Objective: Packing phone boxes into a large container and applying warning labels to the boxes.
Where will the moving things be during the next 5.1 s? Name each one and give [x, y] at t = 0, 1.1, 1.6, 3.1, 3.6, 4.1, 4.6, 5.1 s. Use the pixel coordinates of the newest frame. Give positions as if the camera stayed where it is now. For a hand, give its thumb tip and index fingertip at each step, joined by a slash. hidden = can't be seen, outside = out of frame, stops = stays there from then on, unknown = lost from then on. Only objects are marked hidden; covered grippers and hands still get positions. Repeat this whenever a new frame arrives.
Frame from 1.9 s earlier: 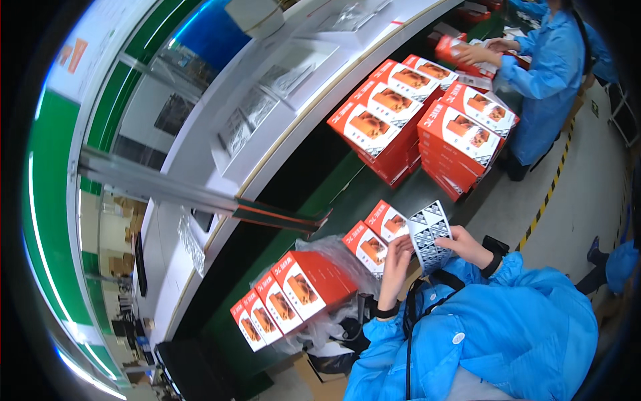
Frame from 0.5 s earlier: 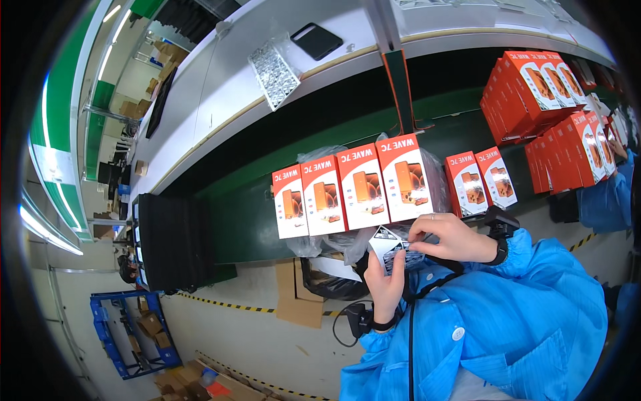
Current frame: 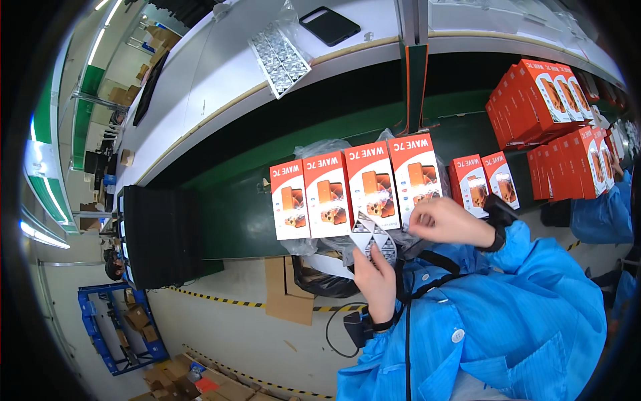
sheet of triangular warning labels: [374, 241] [386, 247] [374, 270] [320, 251] [322, 265] [310, 258] [299, 251] [292, 251]
left hand: [374, 247]/[368, 246] [380, 259]/[376, 255] [365, 269]/[365, 263] [332, 263]/[325, 263] [329, 263]/[320, 255] [316, 260]/[309, 253] [305, 261]/[301, 256] [296, 262]/[292, 257]
right hand: [415, 230]/[416, 227] [402, 248]/[414, 233] [375, 271]/[370, 258] [369, 226]/[376, 219] [342, 264]/[339, 255] [324, 258]/[327, 249] [316, 256]/[321, 250] [326, 231]/[331, 228]

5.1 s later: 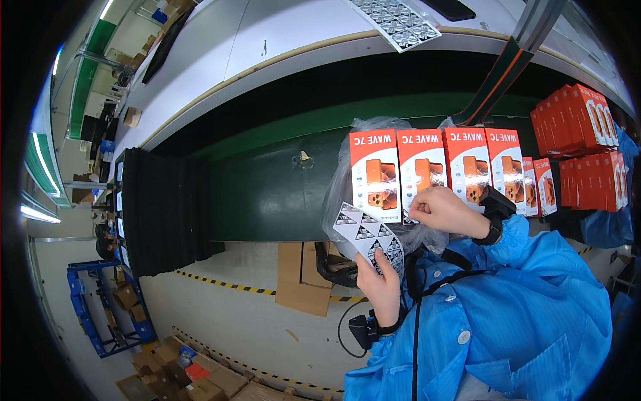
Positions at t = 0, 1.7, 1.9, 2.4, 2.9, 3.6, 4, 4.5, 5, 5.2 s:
sheet of triangular warning labels: [371, 239] [332, 261] [324, 258] [321, 261] [354, 240] [442, 209] [464, 206] [512, 200] [472, 188] [461, 182]
pair of red and white phone boxes: [398, 174] [398, 174] [398, 174] [398, 174] [402, 174] [484, 156] [495, 166] [536, 176] [511, 188] [510, 179]
left hand: [377, 252]/[369, 246] [342, 266]/[333, 263] [339, 268]/[333, 267] [338, 269]/[331, 267] [320, 232]/[330, 207] [417, 200]/[419, 186] [445, 196]/[447, 179] [512, 201]/[510, 199] [491, 202]/[491, 197] [485, 192]/[482, 186]
right hand: [414, 216]/[416, 214] [370, 233]/[373, 228] [368, 218]/[372, 215] [369, 220]/[375, 214] [438, 216]/[449, 171] [533, 205]/[531, 174] [528, 203]/[522, 177] [563, 201]/[556, 185] [535, 198]/[524, 194] [542, 189]/[529, 184]

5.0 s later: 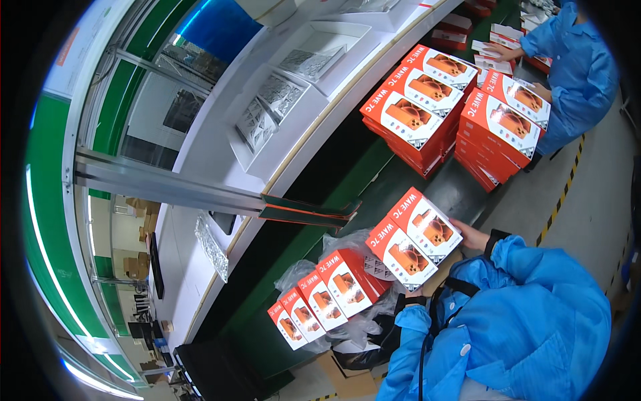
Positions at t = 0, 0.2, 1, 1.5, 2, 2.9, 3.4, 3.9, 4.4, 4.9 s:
sheet of triangular warning labels: [379, 269] [377, 264] [368, 227] [378, 287] [325, 324] [320, 336] [317, 335] [321, 336] [342, 341] [326, 358]
pair of red and white phone boxes: [415, 239] [411, 230] [384, 174] stops
left hand: [403, 266]/[408, 256] [403, 253]/[403, 246] [369, 225]/[371, 216] [386, 300]/[372, 288] [347, 343]/[337, 337] [327, 344]/[324, 340] [328, 345]/[326, 344] [331, 346]/[327, 342] [340, 349]/[337, 346] [333, 355]/[331, 351]
right hand: [450, 220]/[439, 225] [447, 210]/[434, 215] [460, 210]/[451, 216] [410, 288]/[403, 282] [353, 339]/[349, 331] [347, 317]/[350, 313] [359, 305]/[360, 304] [357, 305]/[360, 301] [345, 330]/[347, 322] [332, 354]/[326, 349]

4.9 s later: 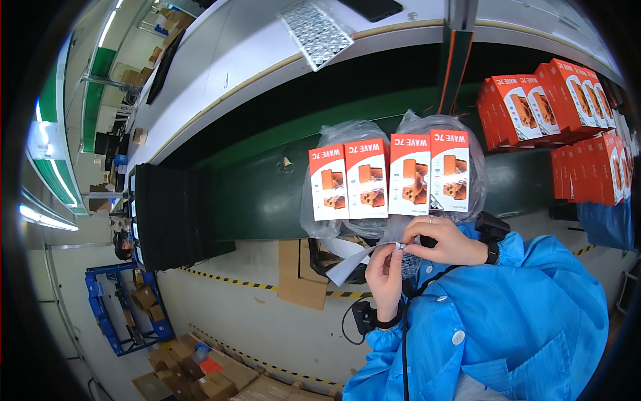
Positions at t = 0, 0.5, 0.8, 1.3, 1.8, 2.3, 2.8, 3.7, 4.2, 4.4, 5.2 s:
sheet of triangular warning labels: [391, 253] [344, 230] [336, 228] [337, 225] [342, 231] [342, 234] [337, 226] [318, 227] [326, 224] [323, 226] [310, 235]
left hand: [399, 252]/[397, 246] [353, 246]/[347, 245] [350, 247]/[345, 246] [351, 245]/[346, 243] [351, 242]/[345, 238] [347, 239]/[343, 236] [341, 234]/[338, 232] [323, 236]/[320, 234] [331, 240]/[329, 238] [328, 248]/[327, 243] [317, 249]/[318, 246]
right hand: [409, 251]/[406, 240] [397, 224]/[399, 222] [400, 207]/[403, 209] [401, 209]/[404, 209] [373, 241]/[371, 231] [362, 241]/[364, 234] [356, 233]/[358, 226] [363, 213]/[367, 213] [342, 234]/[351, 222] [335, 225]/[338, 220] [320, 248]/[319, 240]

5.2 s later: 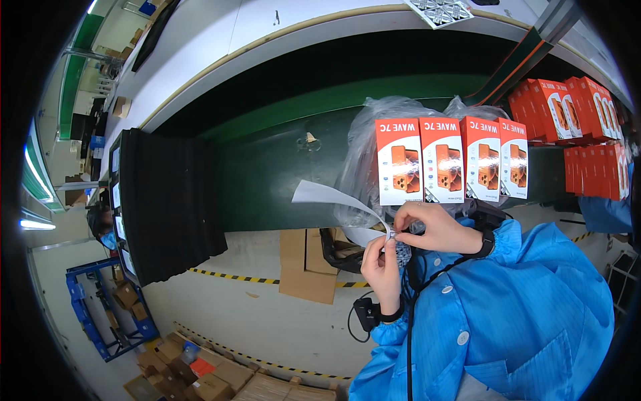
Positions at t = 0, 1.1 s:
sheet of triangular warning labels: [383, 225] [341, 234]
left hand: [390, 241]/[390, 237] [356, 243]/[346, 240]
right hand: [401, 240]/[400, 230] [392, 199]/[394, 198]

